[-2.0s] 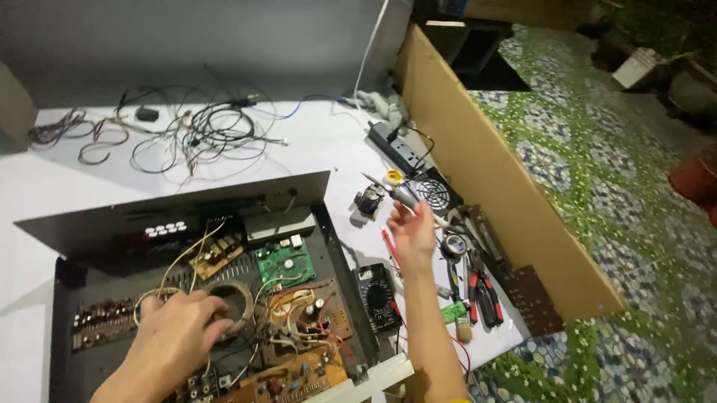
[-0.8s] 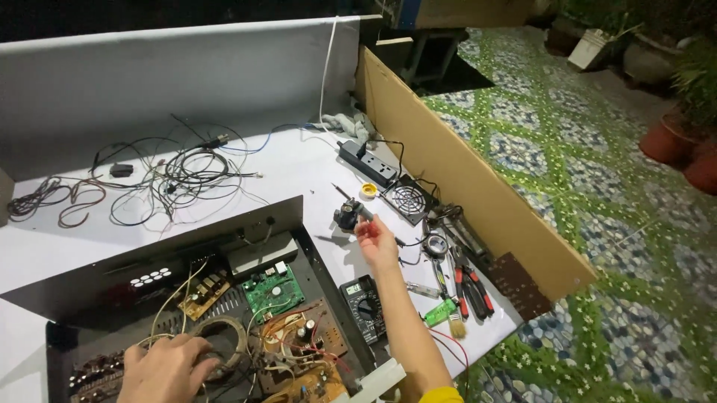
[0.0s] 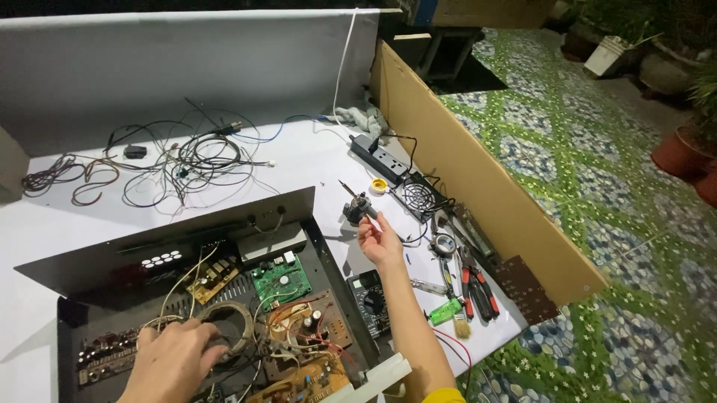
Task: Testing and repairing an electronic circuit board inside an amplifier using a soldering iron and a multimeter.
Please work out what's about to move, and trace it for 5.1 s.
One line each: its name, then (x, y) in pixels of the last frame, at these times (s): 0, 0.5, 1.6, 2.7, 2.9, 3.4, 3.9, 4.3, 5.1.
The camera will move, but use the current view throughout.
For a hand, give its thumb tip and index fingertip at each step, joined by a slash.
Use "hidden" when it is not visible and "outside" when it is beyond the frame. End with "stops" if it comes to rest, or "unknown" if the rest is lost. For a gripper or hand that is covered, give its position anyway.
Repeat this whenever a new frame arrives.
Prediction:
red multimeter probe: (384, 255) (384, 255) (384, 255) (384, 255) (384, 255) (384, 255) (385, 255) (398, 246) (350, 308)
left hand: (222, 349)/(215, 338) (226, 350)/(220, 340) (213, 320)/(209, 322) (222, 345)/(213, 336) (224, 347)/(214, 340) (231, 347)/(224, 337) (233, 349)/(225, 339) (235, 349)/(227, 339) (333, 322)/(330, 310)
right hand: (377, 212)/(366, 218) (380, 213)/(379, 220) (386, 304)/(382, 302) (357, 255)/(354, 262) (364, 256)/(362, 261) (401, 267)/(404, 273) (385, 261)/(395, 251) (400, 256)/(389, 249) (362, 308)/(350, 304)

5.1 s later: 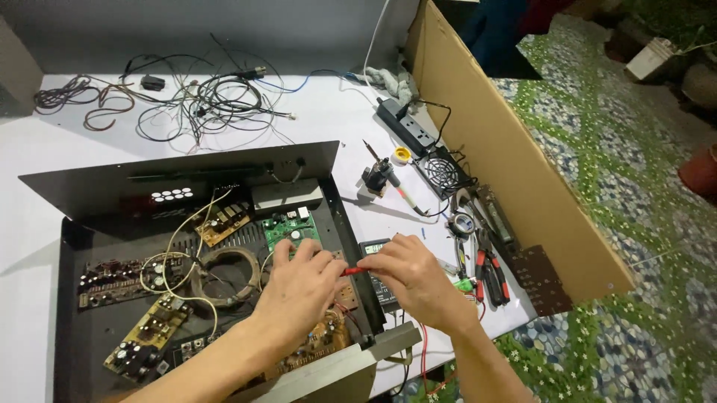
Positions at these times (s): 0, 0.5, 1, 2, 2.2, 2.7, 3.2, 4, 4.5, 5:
red multimeter probe: (358, 270) (364, 248) (366, 222) (361, 237) (359, 236) (355, 239) (353, 239) (344, 246) stops
left hand: (339, 282)/(338, 269) (338, 261)/(343, 264) (277, 270)/(270, 248) (288, 306)/(291, 276) (289, 306)/(290, 278) (290, 306)/(288, 284) stops
right hand: (373, 271)/(360, 264) (353, 285)/(346, 283) (367, 212)/(359, 221) (360, 229)/(357, 238) (360, 228)/(357, 239) (355, 231)/(352, 239) (353, 231)/(350, 239) (344, 239)/(342, 251) stops

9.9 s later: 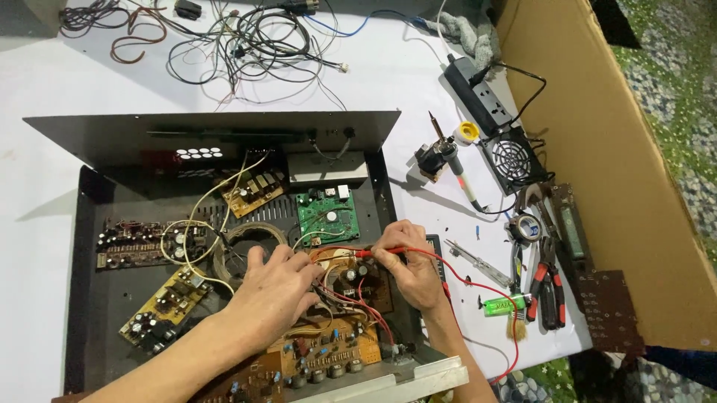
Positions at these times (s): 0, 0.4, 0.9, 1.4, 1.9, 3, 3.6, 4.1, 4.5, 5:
red multimeter probe: (380, 252) (382, 249) (380, 249) (385, 247) (383, 246) (383, 246) (383, 246) (383, 245) stops
right hand: (376, 250)/(377, 257) (381, 244)/(379, 250) (378, 245)/(375, 255) (383, 241)/(381, 253) (381, 242)/(380, 252) (381, 243)/(377, 250) (381, 244)/(378, 251) (380, 242)/(378, 258) stops

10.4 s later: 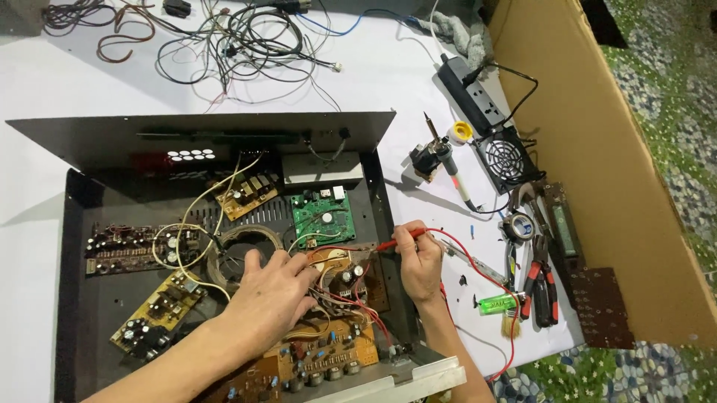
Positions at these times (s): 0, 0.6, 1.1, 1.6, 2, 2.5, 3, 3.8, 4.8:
red multimeter probe: (401, 237) (400, 238) (397, 240) (381, 247) stops
right hand: (402, 228)/(398, 244) (398, 230)/(395, 241) (391, 236)/(390, 243) (376, 246)/(373, 248) stops

